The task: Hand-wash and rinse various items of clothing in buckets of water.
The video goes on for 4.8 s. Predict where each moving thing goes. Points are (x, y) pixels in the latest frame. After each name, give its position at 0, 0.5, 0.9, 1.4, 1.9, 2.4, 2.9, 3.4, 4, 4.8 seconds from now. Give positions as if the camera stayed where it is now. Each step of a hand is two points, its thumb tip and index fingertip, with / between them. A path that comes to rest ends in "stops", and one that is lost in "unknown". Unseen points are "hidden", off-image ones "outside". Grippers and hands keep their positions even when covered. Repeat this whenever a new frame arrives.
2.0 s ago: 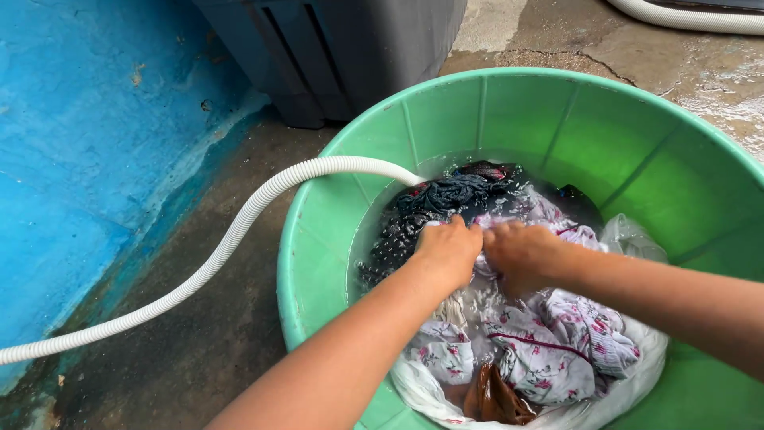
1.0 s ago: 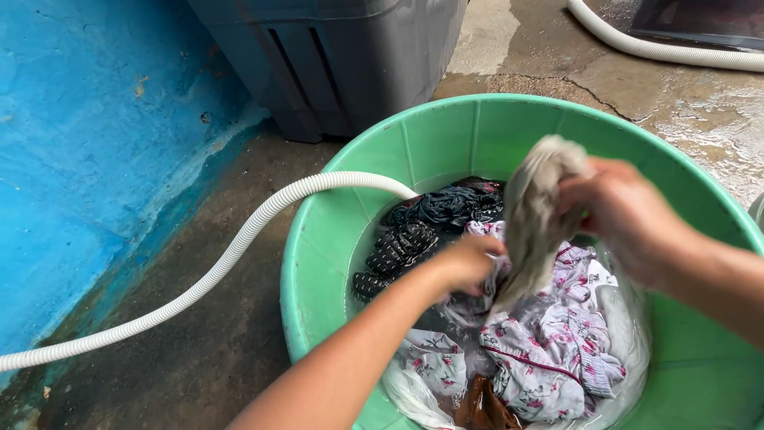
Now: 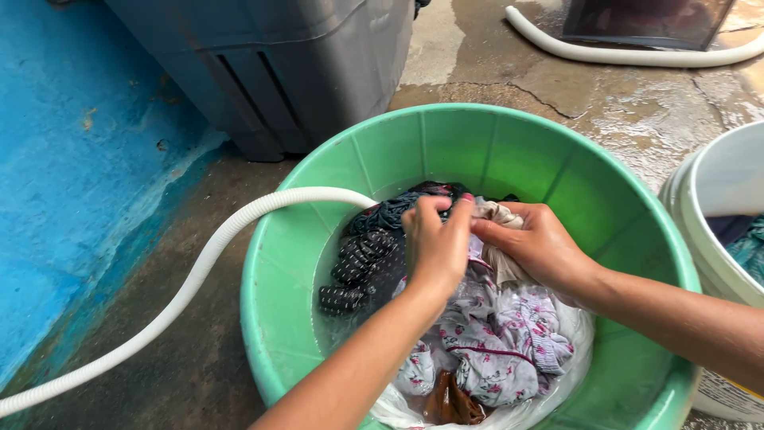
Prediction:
small beige cloth: (499, 229) (637, 161) hidden hidden hidden hidden hidden hidden hidden hidden
brown garment: (452, 401) (452, 401) (452, 401) (452, 401) (460, 376) (451, 288) (503, 277) (462, 288) (466, 271) (474, 277)
left hand: (475, 202)/(467, 214) (609, 154)/(623, 187) outside/(755, 220) (528, 315)/(512, 314) (451, 321)/(446, 315) (406, 184)/(415, 193) (489, 360)/(480, 323) (499, 219)/(502, 218) (470, 303)/(448, 259) (468, 291)/(454, 271)
right hand: (480, 225)/(470, 220) (614, 173)/(614, 171) (741, 230)/outside (539, 334)/(527, 302) (478, 317)/(478, 302) (461, 304)/(455, 290) (504, 209)/(489, 214) (526, 223)/(515, 239) (496, 282)/(485, 246) (495, 296)/(496, 285)

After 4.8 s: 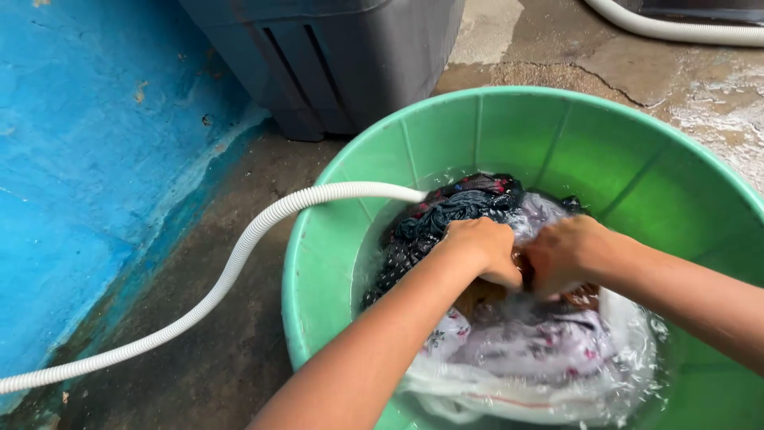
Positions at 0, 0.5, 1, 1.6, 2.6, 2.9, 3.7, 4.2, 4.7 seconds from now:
brown garment: (516, 277) (517, 272) (584, 204) (596, 210) (576, 302) (563, 295) outside outside outside
left hand: (509, 293)/(493, 269) (504, 283)/(498, 263) (599, 189)/(600, 145) (516, 193)/(540, 231) (573, 256)/(576, 255) (544, 237)/(539, 254) outside outside (565, 320)/(537, 281)
right hand: (539, 302)/(540, 288) (528, 296)/(542, 281) (543, 297)/(581, 167) (586, 247)/(596, 195) (577, 337)/(552, 203) (559, 311)/(549, 255) outside outside (638, 313)/(629, 250)

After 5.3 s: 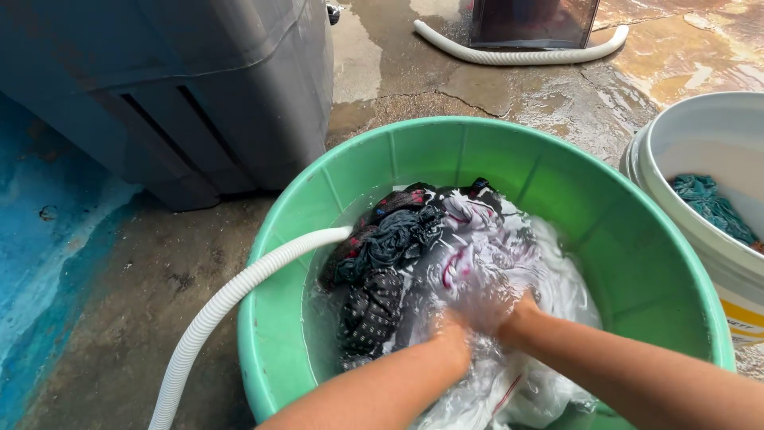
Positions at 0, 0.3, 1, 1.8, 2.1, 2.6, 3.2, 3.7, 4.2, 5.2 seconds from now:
white floral garment with magenta piping: (483, 293) (481, 307) (538, 288) (492, 292) (477, 313) (472, 313) (461, 295) (518, 283) (525, 276) (544, 240)
left hand: (442, 352)/(443, 327) (459, 347)/(451, 307) (507, 340)/(491, 289) (492, 339)/(435, 262) (469, 380)/(442, 323) (450, 359)/(439, 330) (457, 361)/(441, 331) (496, 356)/(457, 227) (499, 330)/(479, 251) (485, 338)/(478, 306)
right hand: (499, 340)/(476, 296) (486, 316)/(488, 300) (597, 208)/(590, 201) (528, 264)/(528, 232) (505, 330)/(478, 266) (514, 314)/(501, 286) (482, 340)/(481, 317) (535, 267)/(519, 251) (567, 262)/(527, 211) (613, 193)/(604, 206)

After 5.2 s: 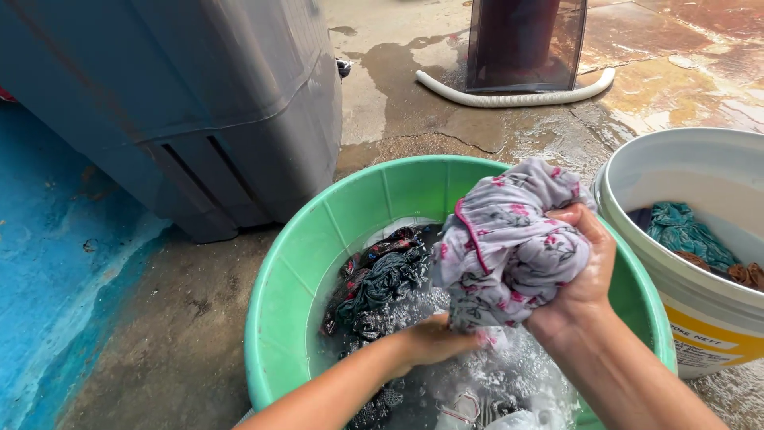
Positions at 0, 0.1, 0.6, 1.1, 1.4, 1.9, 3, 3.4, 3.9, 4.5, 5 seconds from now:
white floral garment with magenta piping: (511, 248) (504, 253) (486, 297) (510, 293) (512, 302) (623, 232) (688, 232) stops
white floral garment with gathered waistband: (466, 248) (466, 248) (466, 248) (466, 248) (466, 248) (466, 248) (463, 264) (464, 273) (454, 309) (473, 295) (445, 258)
left hand: (478, 345)/(474, 319) (471, 314)/(477, 315) (425, 257)/(479, 256) (453, 251)/(463, 236) (452, 264)/(508, 266) (583, 168)/(630, 181) (460, 265)/(458, 265) (392, 387)/(372, 318) (407, 304)/(372, 265) (459, 318)/(432, 266) (404, 246)/(406, 226)
right hand: (568, 211)/(560, 221) (561, 211)/(554, 221) (518, 260)/(499, 265) (544, 264)/(535, 262) (540, 278)/(545, 281) (700, 181)/(676, 186) (459, 249)/(452, 243) (412, 352)/(399, 297) (445, 306)/(456, 284) (458, 220)/(459, 233) (462, 233)/(470, 221)

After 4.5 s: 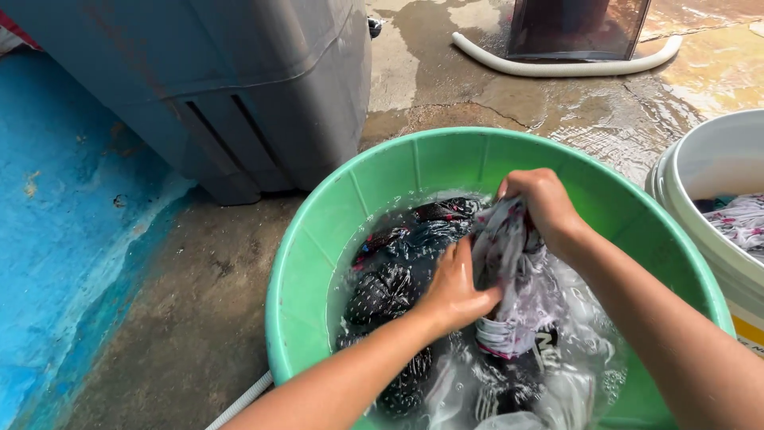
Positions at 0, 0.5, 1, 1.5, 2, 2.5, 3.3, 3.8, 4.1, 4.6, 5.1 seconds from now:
white floral garment with gathered waistband: (511, 275) (484, 233) (496, 294) (500, 340) (490, 274) (531, 204) (509, 222) (533, 216) (534, 227) (544, 220) (570, 225)
left hand: (494, 298)/(468, 241) (441, 217)/(445, 196) (477, 330)/(475, 302) (479, 334)/(472, 299) (485, 260)/(474, 253) (531, 299)/(514, 254) (451, 171)/(483, 170) (485, 218)/(546, 248) (449, 159)/(524, 182) (529, 174)/(539, 177) (554, 176)/(548, 188)
right hand: (503, 193)/(501, 207) (506, 207)/(515, 195) (508, 306)/(504, 276) (500, 338)/(500, 310) (513, 267)/(515, 256) (576, 183)/(562, 178) (557, 198)/(526, 193) (601, 161)/(554, 156) (575, 193)/(543, 197) (600, 235)/(551, 218) (583, 230)/(565, 229)

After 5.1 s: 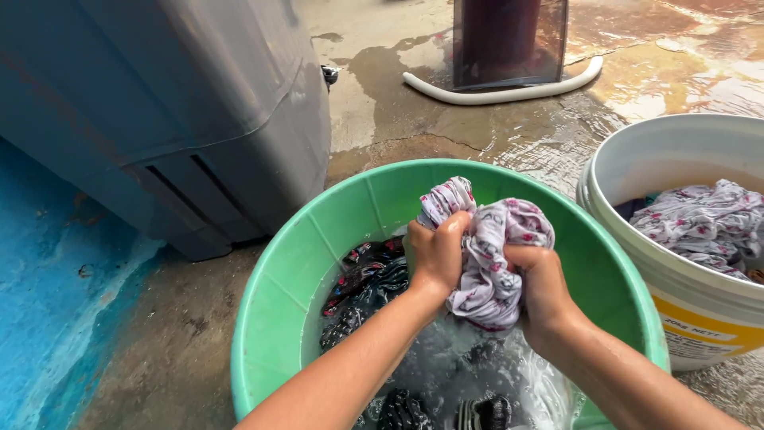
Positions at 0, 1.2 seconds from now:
white floral garment with gathered waistband: (489, 253) (716, 215)
left hand: (465, 213)/(466, 223) (625, 234)/(613, 192)
right hand: (501, 256)/(486, 257) (635, 246)/(634, 240)

